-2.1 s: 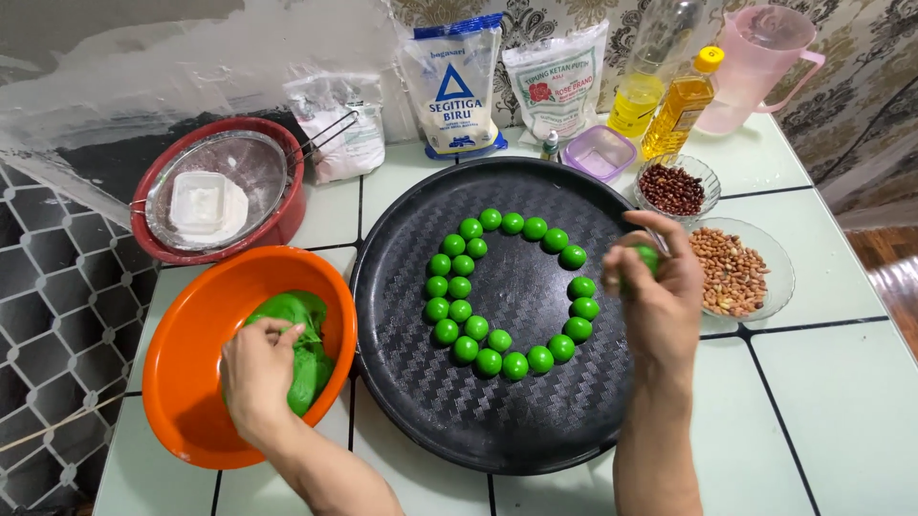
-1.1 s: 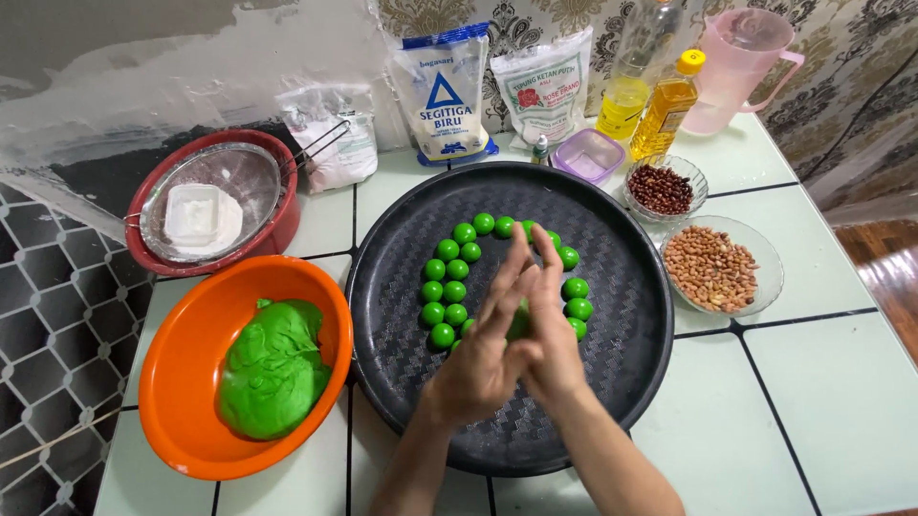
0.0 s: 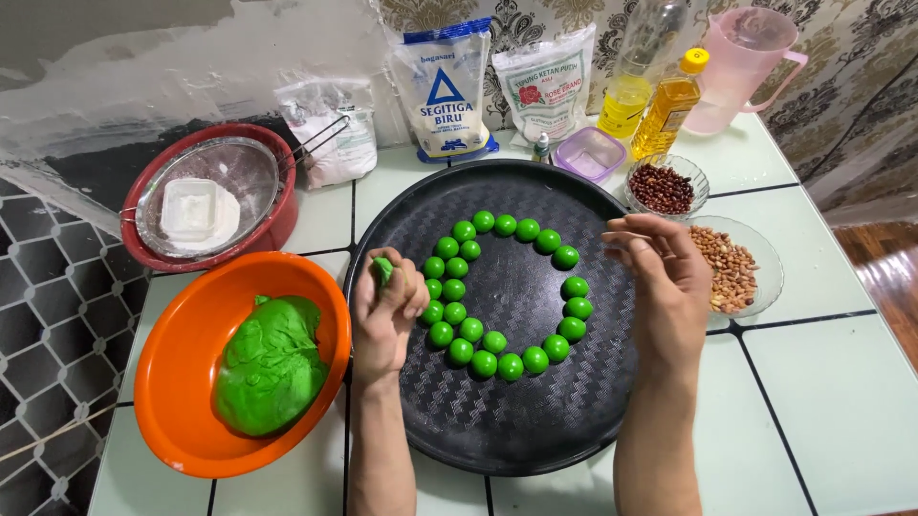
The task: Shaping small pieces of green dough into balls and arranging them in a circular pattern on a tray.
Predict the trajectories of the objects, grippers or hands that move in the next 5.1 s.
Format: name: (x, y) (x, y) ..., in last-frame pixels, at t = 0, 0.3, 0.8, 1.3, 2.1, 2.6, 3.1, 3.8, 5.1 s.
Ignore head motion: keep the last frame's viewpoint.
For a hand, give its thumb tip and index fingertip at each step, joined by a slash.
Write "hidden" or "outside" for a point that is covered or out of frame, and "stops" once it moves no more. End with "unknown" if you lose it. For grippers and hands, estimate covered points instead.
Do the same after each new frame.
small piece of green dough: (383, 272) (406, 290) (612, 256) (625, 257) (563, 317) (420, 299) (523, 319) (518, 340) (561, 349)
left hand: (370, 262)/(401, 264) (389, 283)/(432, 289) (419, 267)/(428, 238) (379, 261)/(390, 251) (563, 350)/(566, 267) (395, 266)/(443, 303) (519, 320)/(543, 243) (496, 314)/(507, 205) (538, 391)/(551, 254)
right hand: (634, 243)/(629, 217) (587, 250)/(572, 227) (621, 234)/(596, 239) (615, 237)/(667, 197) (602, 275)/(617, 209) (620, 263)/(611, 229) (568, 269)/(556, 188) (588, 314)/(577, 212) (665, 276)/(662, 187)

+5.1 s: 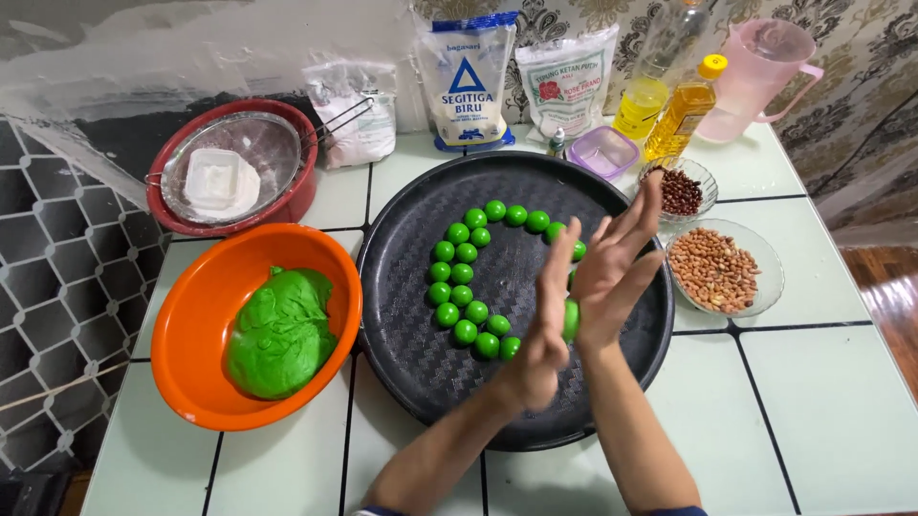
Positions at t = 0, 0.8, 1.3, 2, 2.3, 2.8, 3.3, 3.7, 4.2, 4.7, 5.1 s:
small piece of green dough: (568, 320) (445, 272) (445, 253) (552, 286) (508, 270) (436, 256) (478, 245) (508, 266) (528, 248) (539, 248) (543, 250)
left hand: (546, 349)/(565, 232) (456, 259)/(464, 244) (417, 236)/(434, 244) (563, 299)/(560, 244) (494, 263)/(514, 250) (441, 254)/(450, 235) (452, 249)/(475, 234) (440, 264)/(473, 196) (483, 247)/(498, 218) (496, 255)/(514, 227) (477, 249)/(491, 226)
right hand: (671, 258)/(674, 176) (575, 235)/(580, 205) (543, 263)/(530, 239) (555, 279)/(559, 220) (584, 263)/(580, 205) (630, 244)/(622, 212) (527, 277)/(512, 245) (493, 271)/(483, 243) (517, 262)/(521, 223) (546, 245)/(531, 233) (543, 249)/(535, 229)

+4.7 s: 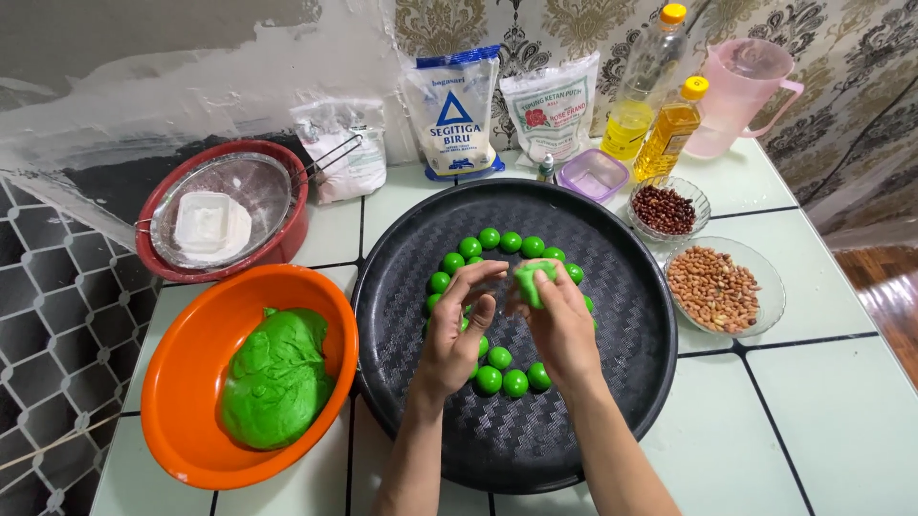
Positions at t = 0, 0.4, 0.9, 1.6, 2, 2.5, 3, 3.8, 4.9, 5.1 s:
small piece of green dough: (534, 280) (539, 281) (527, 302) (499, 309) (457, 311) (450, 282) (431, 290) hidden (535, 280) (525, 288)
left hand: (490, 295)/(507, 263) (470, 288)/(483, 261) (505, 299)/(509, 265) (520, 309)/(521, 277) (443, 287)/(466, 287) (445, 283)/(455, 257) (413, 282)/(440, 266) (339, 298)/(395, 314) (466, 296)/(477, 265) (461, 295)/(477, 269)
right hand: (541, 276)/(524, 264) (538, 281)/(528, 261) (532, 285)/(510, 306) (506, 324)/(516, 245) (498, 314)/(491, 267) (501, 310)/(489, 275) (528, 298)/(521, 265) (561, 274)/(556, 250) (533, 279)/(517, 272) (538, 276)/(515, 281)

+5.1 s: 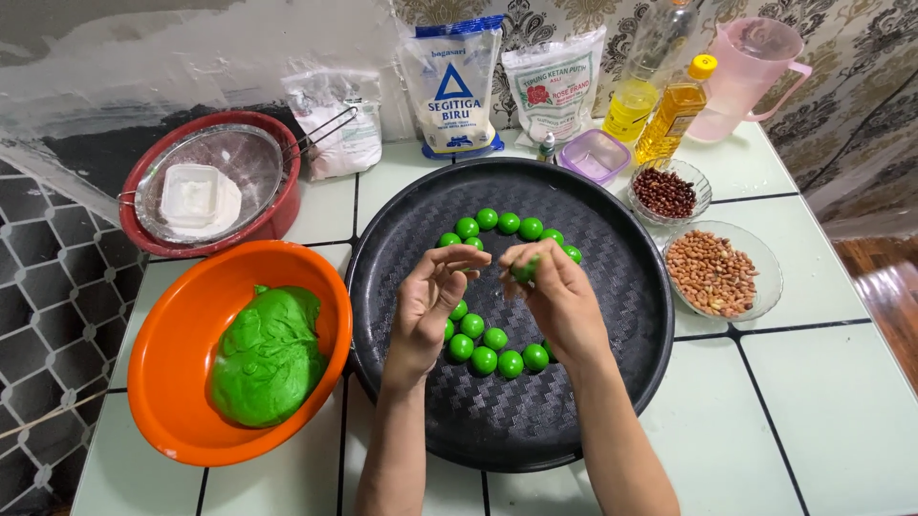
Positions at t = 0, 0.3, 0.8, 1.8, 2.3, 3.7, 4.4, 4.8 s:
small piece of green dough: (525, 269) (533, 277) (534, 259) (461, 276) (430, 287) (489, 273) (486, 274) (487, 246)
left hand: (459, 275)/(476, 248) (464, 272)/(477, 248) (472, 271)/(483, 247) (479, 285)/(482, 267) (416, 284)/(462, 294) (478, 262)/(486, 250) (465, 267)/(469, 250) (491, 270)/(468, 226)
right hand: (538, 257)/(515, 262) (518, 277)/(521, 233) (528, 260)/(517, 243) (480, 306)/(477, 255) (485, 300)/(476, 262) (506, 282)/(519, 231) (508, 282)/(525, 241) (542, 265)/(532, 219)

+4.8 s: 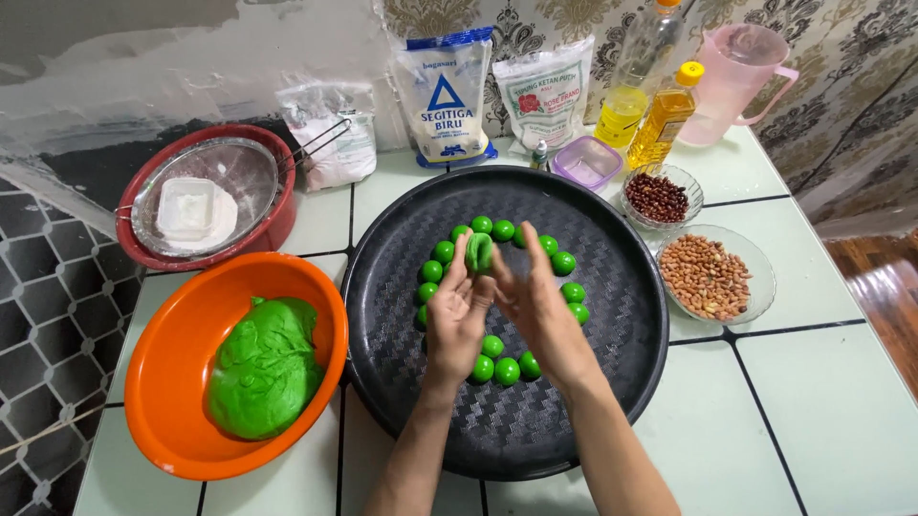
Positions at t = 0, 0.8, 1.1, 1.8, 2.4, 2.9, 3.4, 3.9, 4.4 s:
small piece of green dough: (479, 254) (484, 288) (475, 275) (486, 286) (495, 287) (488, 291) (512, 290) (502, 267) (483, 285)
left hand: (484, 277)/(461, 234) (479, 278)/(485, 265) (404, 256)/(452, 241) (501, 291)/(503, 271) (477, 278)/(483, 256) (479, 277)/(493, 267) (508, 291)/(517, 272) (480, 272)/(494, 249) (487, 285)/(480, 264)
right hand: (533, 272)/(523, 226) (487, 308)/(499, 243) (491, 308)/(485, 271) (497, 289)/(509, 237) (506, 293)/(520, 251) (501, 298)/(505, 263) (506, 305)/(501, 261) (509, 275)/(502, 253) (491, 299)/(504, 243)

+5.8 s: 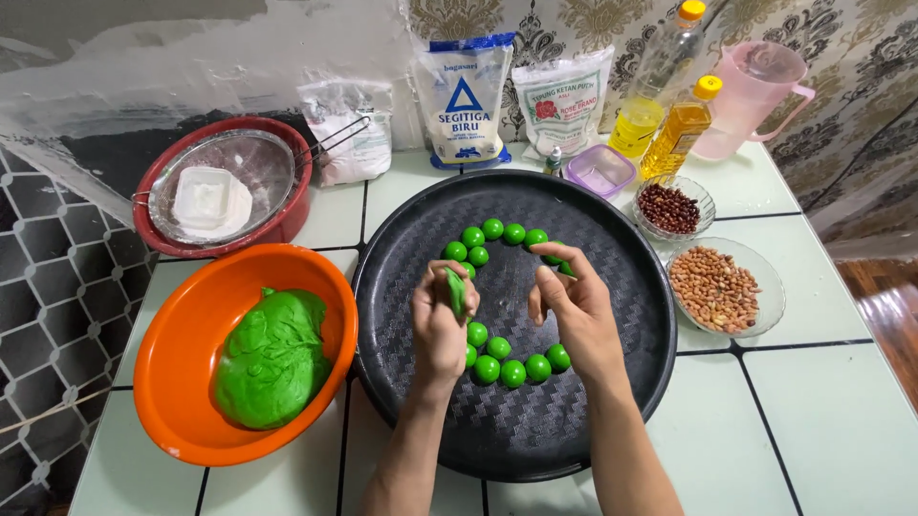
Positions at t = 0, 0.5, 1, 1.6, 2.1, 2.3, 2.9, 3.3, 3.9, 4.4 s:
small piece of green dough: (455, 292) (433, 279) (450, 283) (516, 272) (565, 282) (562, 274) (553, 280) (546, 304) (528, 371) (520, 389)
left hand: (445, 272)/(470, 276) (421, 267)/(448, 281) (450, 277)/(461, 263) (428, 340)/(497, 247) (411, 273)/(467, 238) (416, 267)/(470, 245) (453, 269)/(485, 257) (450, 274)/(485, 245) (503, 366)/(519, 237) (474, 344)/(502, 241)
right hand: (540, 271)/(529, 247) (522, 286)/(511, 262) (516, 289)/(504, 265) (513, 287)/(524, 245) (554, 277)/(554, 256) (557, 276)/(544, 257) (542, 279)/(547, 240) (527, 293)/(556, 233) (577, 377)/(578, 266) (533, 395)/(558, 306)

